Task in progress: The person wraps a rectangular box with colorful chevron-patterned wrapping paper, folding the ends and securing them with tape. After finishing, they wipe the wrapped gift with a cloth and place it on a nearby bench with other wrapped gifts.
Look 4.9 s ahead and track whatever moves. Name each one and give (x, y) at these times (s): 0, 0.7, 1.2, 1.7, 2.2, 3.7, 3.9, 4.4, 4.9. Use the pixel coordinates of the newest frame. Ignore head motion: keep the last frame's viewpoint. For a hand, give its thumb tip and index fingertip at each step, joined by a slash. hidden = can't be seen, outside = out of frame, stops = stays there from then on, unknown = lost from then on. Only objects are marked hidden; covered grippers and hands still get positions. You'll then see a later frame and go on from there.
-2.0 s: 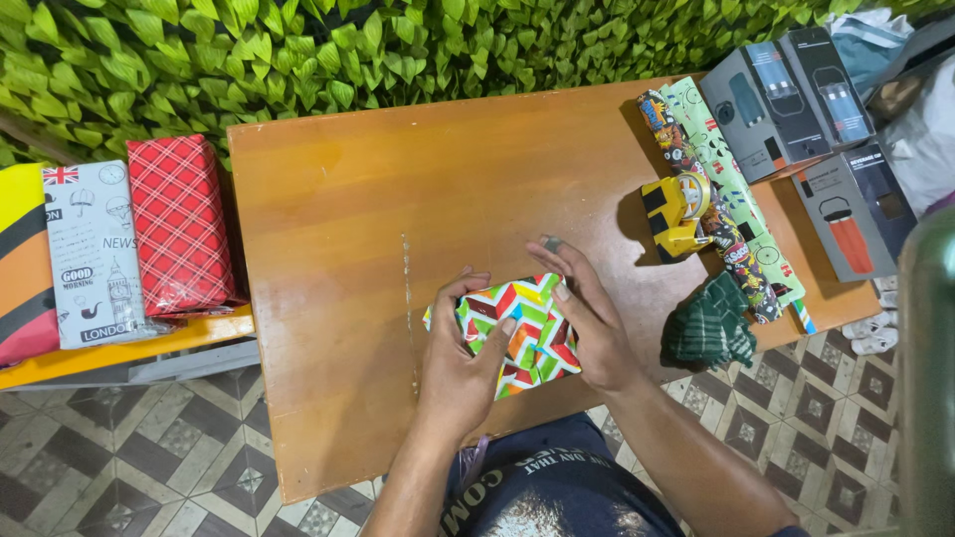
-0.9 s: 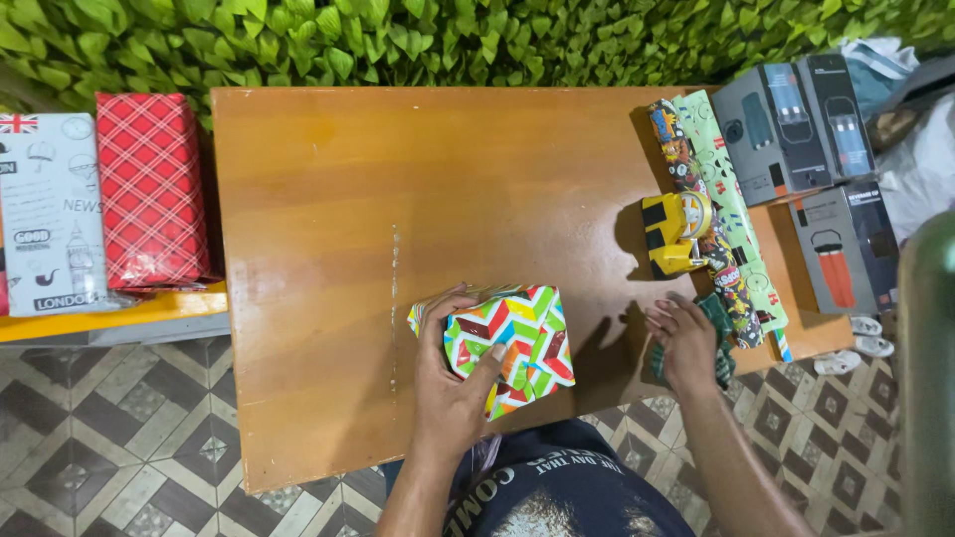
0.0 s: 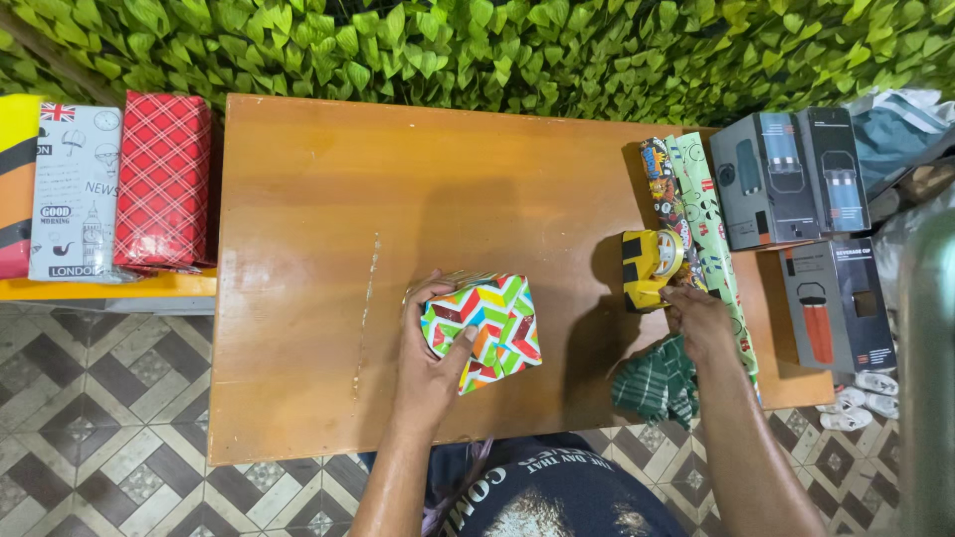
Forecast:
chevron-wrapped gift box: (482, 328) (477, 327) (476, 325) (481, 310) (485, 307) (496, 297) (509, 301) (519, 317) (519, 320)
left hand: (472, 329)/(450, 293) (466, 327)/(443, 291) (466, 326)/(442, 289) (483, 314)/(453, 275) (500, 310)/(468, 272) (486, 327)/(455, 298) (504, 339)/(449, 278) (508, 349)/(465, 277) (507, 352)/(459, 284)
right hand: (667, 288)/(668, 289) (656, 311)/(649, 315) (625, 326)/(619, 329) (520, 303)/(531, 304) (530, 298)/(544, 297) (535, 298)/(525, 258) (543, 291)/(533, 244) (655, 319)/(650, 315) (664, 290)/(666, 290)

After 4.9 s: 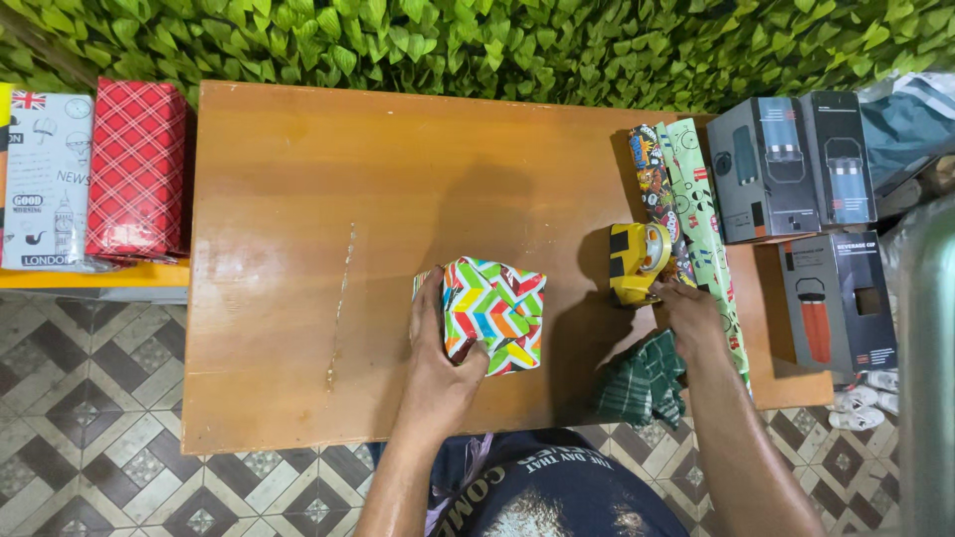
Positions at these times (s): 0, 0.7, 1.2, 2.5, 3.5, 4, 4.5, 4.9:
chevron-wrapped gift box: (491, 312) (488, 311) (491, 312) (485, 312) (481, 313) (477, 312) (467, 309) (465, 308)
left hand: (477, 344)/(431, 274) (474, 342)/(428, 273) (490, 343)/(435, 275) (524, 352)/(446, 296) (513, 342)/(441, 298) (497, 339)/(423, 300) (478, 337)/(406, 296) (465, 317)/(380, 284)
right hand: (657, 284)/(660, 284) (637, 310)/(631, 316) (601, 352)/(591, 358) (544, 347)/(544, 355) (554, 341)/(550, 360) (556, 379)/(546, 341) (530, 365)/(516, 357) (596, 337)/(596, 316)

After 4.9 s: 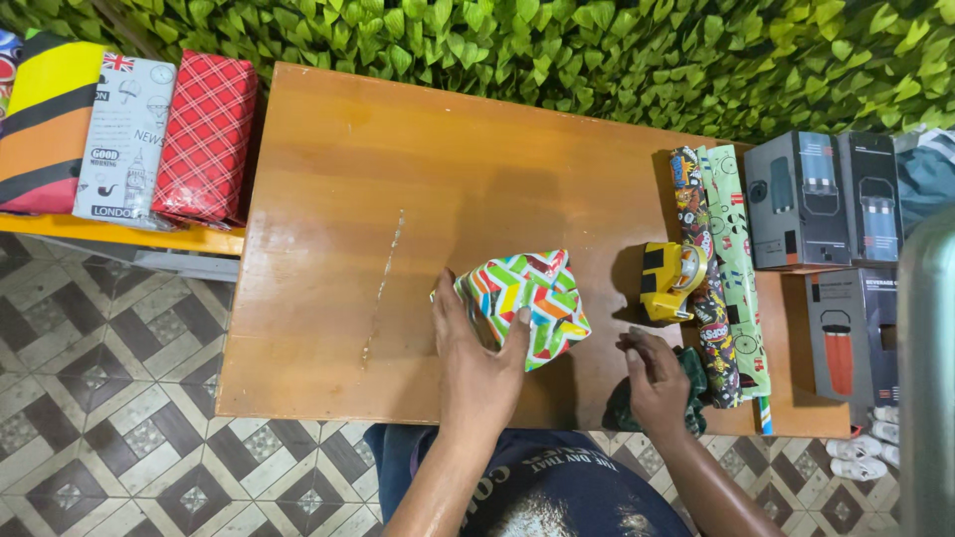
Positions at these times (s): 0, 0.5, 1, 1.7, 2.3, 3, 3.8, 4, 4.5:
left hand: (522, 314)/(442, 274) (530, 309)/(463, 268) (527, 308)/(460, 267) (525, 308)/(461, 266) (532, 316)/(469, 272) (542, 318)/(467, 270) (555, 321)/(500, 259) (556, 329)/(503, 260) (548, 320)/(500, 258)
right hand: (631, 353)/(632, 333) (705, 337)/(700, 330) (688, 311)/(685, 314) (663, 333)/(660, 332) (629, 341)/(620, 338) (582, 321)/(592, 327) (571, 318)/(596, 327) (574, 317)/(596, 325) (576, 313)/(593, 318)

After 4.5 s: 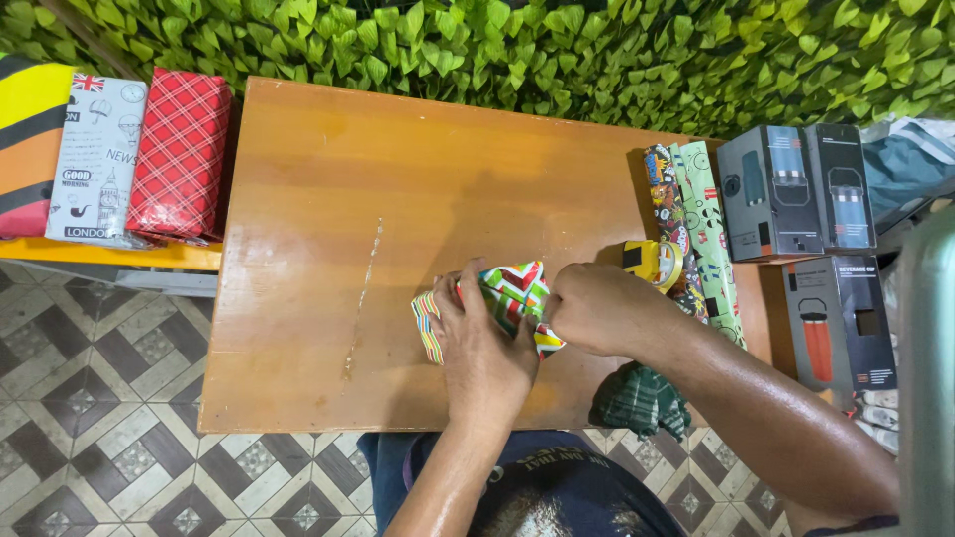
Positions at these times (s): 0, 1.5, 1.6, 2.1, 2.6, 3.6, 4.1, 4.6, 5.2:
chevron-wrapped gift box: (500, 304) (487, 253) (479, 254) (467, 248) (456, 301) (465, 305) (465, 305) (473, 307) (477, 312)
green checked cloth: (642, 400) (642, 400) (642, 400) (642, 400) (642, 400) (642, 400) (651, 387) (583, 371) (550, 296)
left hand: (528, 321)/(476, 262) (503, 348)/(496, 321) (488, 358)/(497, 336) (516, 328)/(466, 278) (418, 365)/(430, 301) (392, 360)/(370, 313) (386, 352)/(344, 292) (424, 344)/(381, 270) (432, 357)/(395, 283)
right hand: (556, 313)/(574, 317) (560, 341)/(553, 318) (543, 357)/(536, 337) (536, 376)/(535, 358) (527, 382)/(531, 361) (535, 373)/(545, 349) (646, 397)/(694, 396) (593, 395)/(616, 375) (558, 322)/(581, 292)

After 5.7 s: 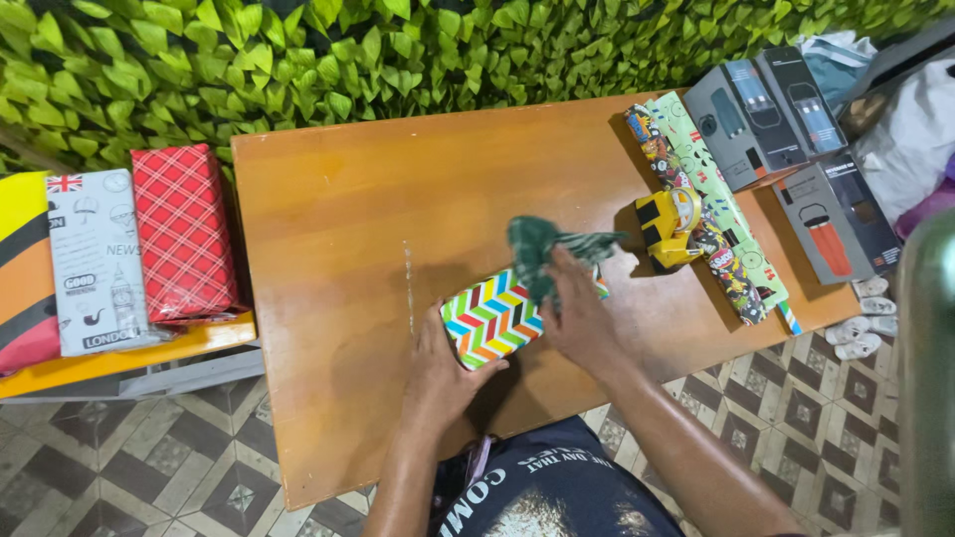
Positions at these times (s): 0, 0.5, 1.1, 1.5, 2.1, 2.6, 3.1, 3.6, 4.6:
chevron-wrapped gift box: (515, 309) (506, 302) (511, 294) (517, 303) (514, 297) (488, 316) (476, 311) (485, 304) (474, 323)
green checked cloth: (549, 254) (545, 245) (581, 233) (488, 297) (460, 323) (549, 282) (511, 238) (551, 223) (514, 260)
left hand: (504, 363)/(439, 301) (494, 361)/(429, 298) (491, 359)/(432, 304) (479, 366)/(421, 315) (489, 384)/(436, 325) (457, 346)/(407, 323) (446, 352)/(418, 322) (467, 363)/(406, 319) (437, 359)/(409, 338)
right hand: (546, 300)/(546, 265) (545, 289)/(546, 255) (576, 267)/(582, 235) (505, 355)/(493, 317) (488, 380)/(470, 344) (560, 328)/(567, 291) (507, 289)/(505, 252) (556, 265)/(563, 229) (529, 313)/(519, 278)

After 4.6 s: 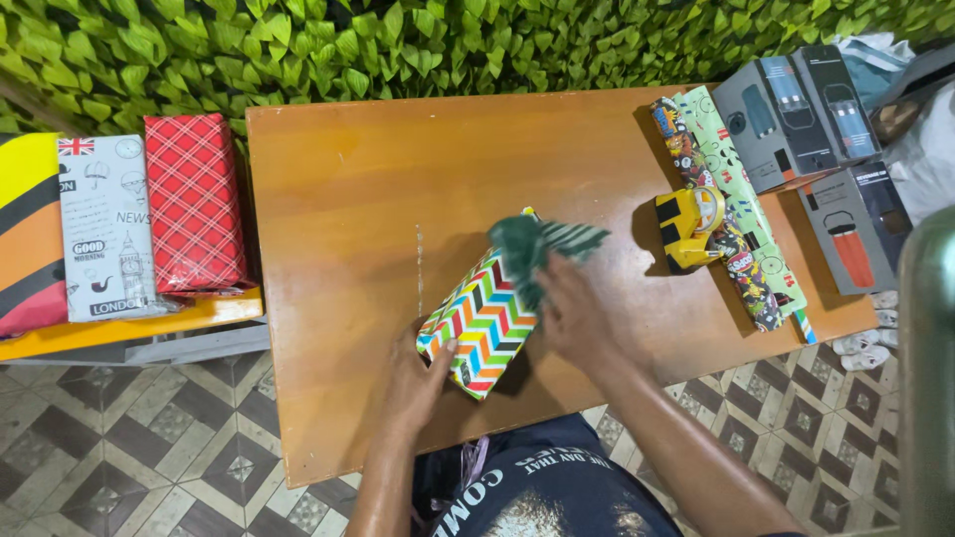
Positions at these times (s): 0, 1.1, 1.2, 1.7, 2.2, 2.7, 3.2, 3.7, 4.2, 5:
chevron-wrapped gift box: (488, 310) (494, 302) (490, 306) (496, 303) (499, 303) (464, 325) (433, 337) (428, 340) (279, 341) (172, 134)
green checked cloth: (534, 249) (554, 221) (534, 239) (591, 255) (582, 223) (609, 255) stops
left hand: (451, 343)/(423, 320) (487, 377)/(427, 321) (489, 375)/(429, 320) (472, 358)/(417, 316) (457, 353)/(426, 326) (436, 393)/(395, 367) (457, 416)/(375, 399) (458, 444)/(371, 397) (190, 495)/(119, 386) (167, 426)/(133, 395)
right hand: (546, 304)/(538, 268) (544, 268)/(551, 234) (536, 298)/(538, 263) (585, 297)/(594, 266) (597, 252)/(602, 222) (565, 348)/(580, 309) (532, 357)/(541, 313) (459, 367)/(475, 321) (393, 341)/(395, 210) (235, 170)/(265, 95)

